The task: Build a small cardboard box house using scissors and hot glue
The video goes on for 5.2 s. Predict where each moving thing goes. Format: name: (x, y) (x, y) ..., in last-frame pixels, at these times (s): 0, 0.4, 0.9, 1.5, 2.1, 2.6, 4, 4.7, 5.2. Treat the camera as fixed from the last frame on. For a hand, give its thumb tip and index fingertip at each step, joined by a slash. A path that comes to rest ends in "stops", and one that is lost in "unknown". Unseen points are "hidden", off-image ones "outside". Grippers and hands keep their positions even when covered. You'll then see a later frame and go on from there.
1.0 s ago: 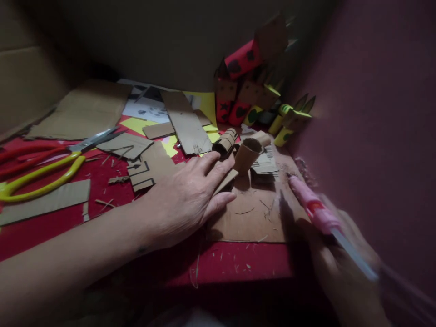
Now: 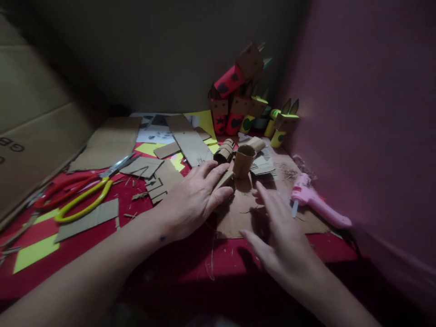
small folded cardboard box: (223, 182) (219, 185) (228, 200) (217, 215) (221, 214) (222, 217) (218, 243) (220, 242) (221, 241)
left hand: (231, 184)/(230, 165) (216, 161)/(224, 157) (219, 190)/(227, 157) (197, 226)/(233, 186) (208, 229)/(222, 188) (215, 238)/(230, 189) unknown
right hand: (252, 224)/(257, 182) (215, 214)/(247, 162) (226, 223)/(244, 174) (225, 237)/(233, 184) (218, 246)/(237, 192) (225, 248)/(233, 190) (223, 263)/(224, 205) (223, 263)/(227, 200) (225, 266)/(230, 201)

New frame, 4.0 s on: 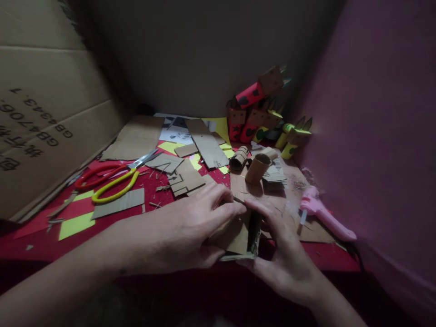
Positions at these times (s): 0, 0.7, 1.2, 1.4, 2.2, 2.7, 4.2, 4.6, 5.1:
small folded cardboard box: (238, 233) (239, 233) (241, 232) (241, 232) (242, 232) (240, 229) (233, 222) (233, 222) (232, 218)
right hand: (240, 252)/(246, 201) (239, 253)/(249, 197) (240, 256)/(251, 199) (239, 257)/(251, 198) (239, 258)/(253, 193) (239, 255)/(249, 191) (234, 252)/(243, 188) (233, 251)/(241, 189) (231, 249)/(240, 190)

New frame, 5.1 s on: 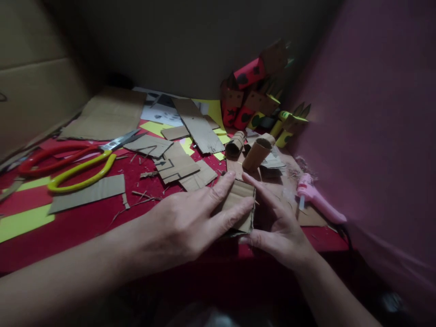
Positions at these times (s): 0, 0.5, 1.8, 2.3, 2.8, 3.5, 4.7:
small folded cardboard box: (236, 206) (245, 191) (256, 188) (250, 205) (250, 217) (255, 220) (256, 202)
left hand: (224, 224)/(250, 204) (227, 227)/(248, 212) (264, 286)/(261, 309) unknown
right hand: (235, 240)/(245, 175) (239, 221)/(255, 170) (246, 215)/(281, 171) (242, 233)/(263, 178) (240, 249)/(261, 184) (244, 255)/(265, 186) (247, 226)/(287, 185)

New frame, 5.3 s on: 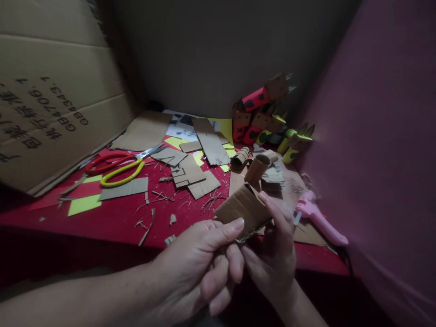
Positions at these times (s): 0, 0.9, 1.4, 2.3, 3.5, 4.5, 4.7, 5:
left hand: (236, 219)/(239, 277) (235, 217)/(242, 262) (239, 214)/(248, 267) (239, 218)/(253, 255) (242, 221)/(254, 279) (245, 222)/(249, 278) (245, 222)/(248, 279) (234, 227)/(241, 244)
right hand: (242, 236)/(269, 202) (241, 236)/(265, 203) (239, 234)/(265, 202) (241, 238)/(264, 209) (240, 237)/(268, 207) (242, 236)/(270, 208) (242, 237)/(269, 208) (241, 236)/(276, 205)

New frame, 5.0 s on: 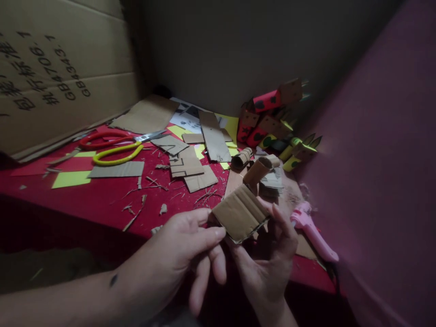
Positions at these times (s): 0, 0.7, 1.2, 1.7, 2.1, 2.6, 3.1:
small folded cardboard box: (240, 214) (231, 227) (230, 229) (230, 229) (236, 221) (243, 218) (255, 207)
left hand: (228, 226)/(232, 245) (239, 201)/(242, 205) (243, 201)/(246, 213) (244, 202)/(249, 213) (236, 182)/(234, 197) (236, 182)/(237, 194) (245, 175)/(249, 180)
right hand: (232, 237)/(275, 210) (223, 248)/(263, 207) (221, 246)/(254, 203) (221, 249)/(254, 204) (239, 252)/(255, 199) (246, 241)/(259, 191) (268, 245)/(264, 179)

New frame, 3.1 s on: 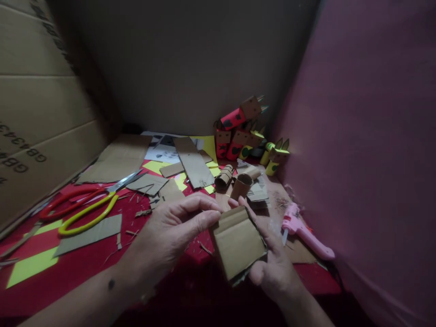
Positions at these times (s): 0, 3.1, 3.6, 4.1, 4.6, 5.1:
small folded cardboard box: (238, 244) (210, 226) (203, 236) (207, 245) stops
left hand: (222, 213)/(226, 219) (191, 206)/(198, 205) (193, 215)/(205, 210) (191, 222)/(201, 222) (189, 230)/(200, 230) (188, 230)/(204, 222)

